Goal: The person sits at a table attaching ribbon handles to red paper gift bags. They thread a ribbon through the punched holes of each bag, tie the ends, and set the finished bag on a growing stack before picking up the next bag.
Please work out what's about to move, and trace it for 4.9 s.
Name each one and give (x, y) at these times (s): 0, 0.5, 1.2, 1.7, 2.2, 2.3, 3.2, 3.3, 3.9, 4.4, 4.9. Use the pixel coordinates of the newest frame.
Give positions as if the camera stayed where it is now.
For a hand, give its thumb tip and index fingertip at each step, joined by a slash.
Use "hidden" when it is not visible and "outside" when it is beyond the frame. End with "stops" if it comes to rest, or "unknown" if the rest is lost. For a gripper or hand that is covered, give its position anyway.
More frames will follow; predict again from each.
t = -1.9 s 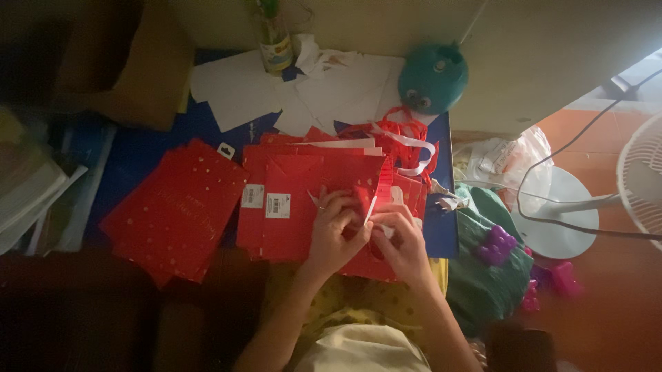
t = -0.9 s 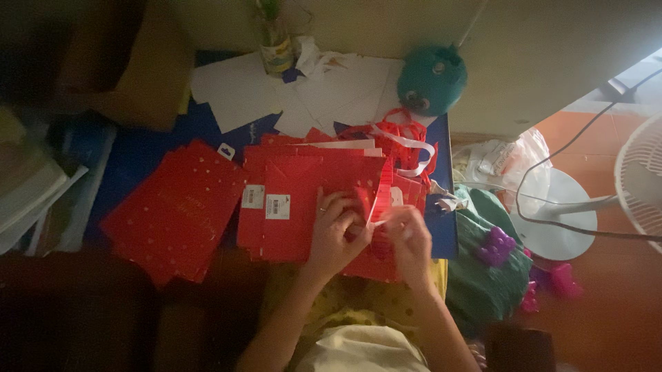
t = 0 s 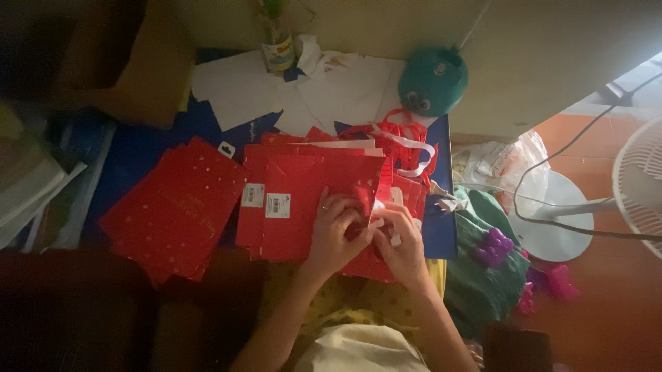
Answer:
white ribbon: (389, 231) (391, 236) (393, 238) (389, 234) (386, 240) (388, 242) (389, 240) (389, 239) (405, 139) hidden hidden
left hand: (374, 227)/(362, 222) (375, 234)/(362, 228) (362, 232)/(363, 223) (365, 229)/(362, 226) (361, 237)/(355, 231) (358, 238)/(354, 233) (367, 233)/(354, 223) (366, 232)/(353, 226) (363, 230)/(351, 229) (358, 229)/(349, 230) (383, 248)/(377, 228)
right hand: (379, 233)/(380, 217) (379, 228)/(380, 224) (384, 228)/(382, 222) (377, 236)/(379, 222) (376, 234)/(376, 229) (376, 234)/(375, 231) (378, 237)/(368, 227) (379, 235)/(367, 228) (422, 141)/(419, 127) (393, 198)/(393, 179) (402, 245)/(398, 225)

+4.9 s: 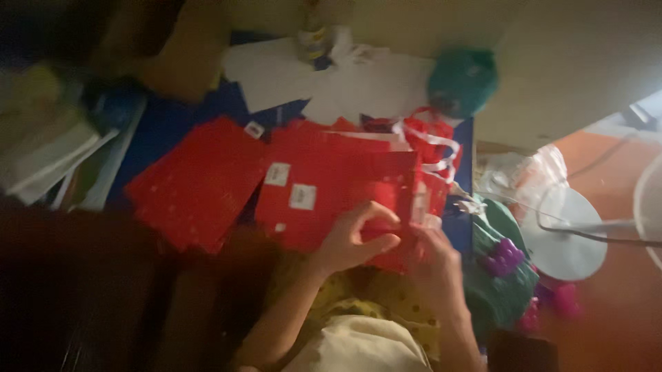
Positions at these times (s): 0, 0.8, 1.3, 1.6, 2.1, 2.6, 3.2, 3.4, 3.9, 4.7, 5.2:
red paper gift bag: (350, 204) (203, 173) stops
red paper gift bag: (284, 174) (284, 174) (284, 174) (284, 174) (328, 182) (352, 193) (349, 195) (351, 195) (349, 198) (349, 190) (347, 187)
white ribbon: hidden (383, 183) (383, 183) (383, 183) (383, 183) (390, 204) (394, 214) (384, 209) (394, 230) (376, 202) (386, 195)
left hand: (397, 242)/(393, 222) (299, 197)/(294, 181) (287, 168)/(270, 154) (347, 190)/(347, 172) (377, 183)/(368, 180) (389, 203)/(385, 204) (393, 215)/(389, 211) (393, 221)/(393, 194) (382, 196)/(384, 195) (363, 190)/(363, 191) (398, 200)/(396, 184)
right hand: (414, 243)/(412, 223) (305, 177)/(308, 143) (310, 212)/(307, 185) (367, 219)/(354, 205) (391, 220)/(385, 202) (406, 206)/(408, 183) (404, 205)/(403, 204) (420, 202)/(411, 204) (410, 222)/(404, 211) (399, 219)/(395, 204) (409, 204)/(406, 198)

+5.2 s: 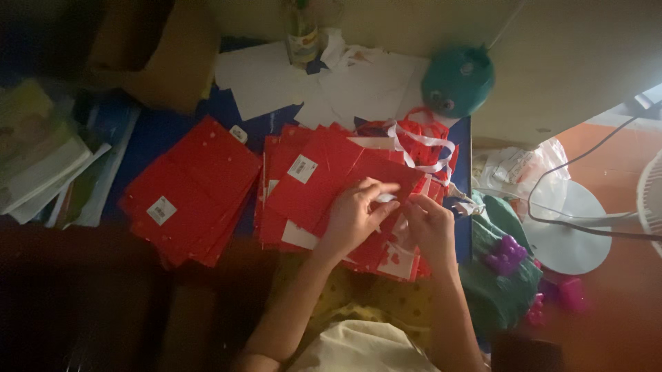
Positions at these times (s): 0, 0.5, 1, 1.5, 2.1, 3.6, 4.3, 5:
white ribbon: (384, 198) (379, 197) (367, 196) (371, 203) (377, 211) (376, 204) hidden hidden
left hand: (396, 203)/(394, 187) (390, 198)/(385, 184) (372, 184)/(372, 180) (401, 208)/(397, 198) (397, 208)/(391, 194) (383, 198)/(382, 197) stops

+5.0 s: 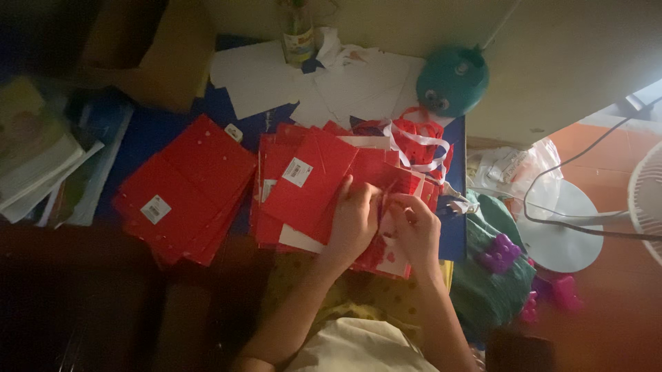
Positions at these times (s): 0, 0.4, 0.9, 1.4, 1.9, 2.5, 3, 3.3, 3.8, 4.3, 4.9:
red paper gift bag: (338, 197) (339, 198) (339, 198) (347, 187) stops
white ribbon: hidden hidden (347, 197) (331, 164) (331, 168) (349, 182) (362, 170) (364, 170) (367, 177) (399, 216) (404, 205)
left hand: (378, 196)/(378, 194) (381, 199)/(381, 202) (319, 173)/(322, 161) (390, 213)/(379, 208) (396, 225)/(381, 211) (386, 218)/(377, 214) (386, 216)/(378, 214) (384, 216)/(378, 215) (386, 217)/(377, 217) (386, 217)/(379, 216) (384, 218)/(373, 221)
right hand: (396, 207)/(396, 198) (395, 202)/(396, 199) (405, 198)/(404, 194) (413, 201)/(404, 187) (397, 225)/(395, 215) (416, 210)/(412, 206) (389, 230)/(390, 214) (396, 222)/(394, 216) (394, 225)/(392, 219) (397, 225)/(393, 215) (421, 216)/(426, 195)

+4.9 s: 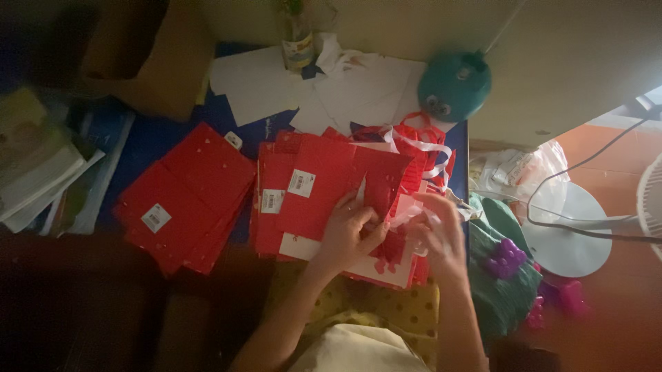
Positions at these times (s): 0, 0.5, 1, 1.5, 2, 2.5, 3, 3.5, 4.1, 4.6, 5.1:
white ribbon: (405, 211) (403, 213) (406, 219) (408, 233) (412, 221) (419, 232) (424, 237) (418, 235) (416, 238) stops
left hand: (386, 225)/(375, 228) (385, 223)/(373, 226) (382, 229)/(377, 227) (383, 226)/(378, 222) (385, 228)/(381, 216) (393, 235)/(384, 224) stops
right hand: (423, 222)/(428, 201) (391, 231)/(391, 218) (416, 219)/(418, 216) (391, 236)/(391, 220) (410, 224)/(408, 220) (407, 228)/(408, 222) (414, 226)/(415, 222) (408, 232)/(405, 224) stops

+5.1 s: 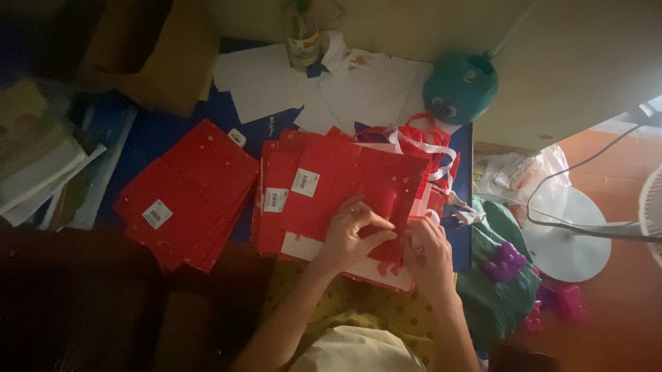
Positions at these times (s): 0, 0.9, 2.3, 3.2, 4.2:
white ribbon: (416, 242) (417, 242) (423, 221) (411, 255) (404, 268)
left hand: (394, 236)/(388, 229) (392, 230)/(389, 220) (344, 232)/(345, 220) (406, 205)/(399, 193) (394, 225)/(405, 211)
right hand: (407, 237)/(408, 224) (409, 234)/(408, 228) (424, 210)/(426, 208) (417, 219)/(414, 214) (417, 210)/(426, 185)

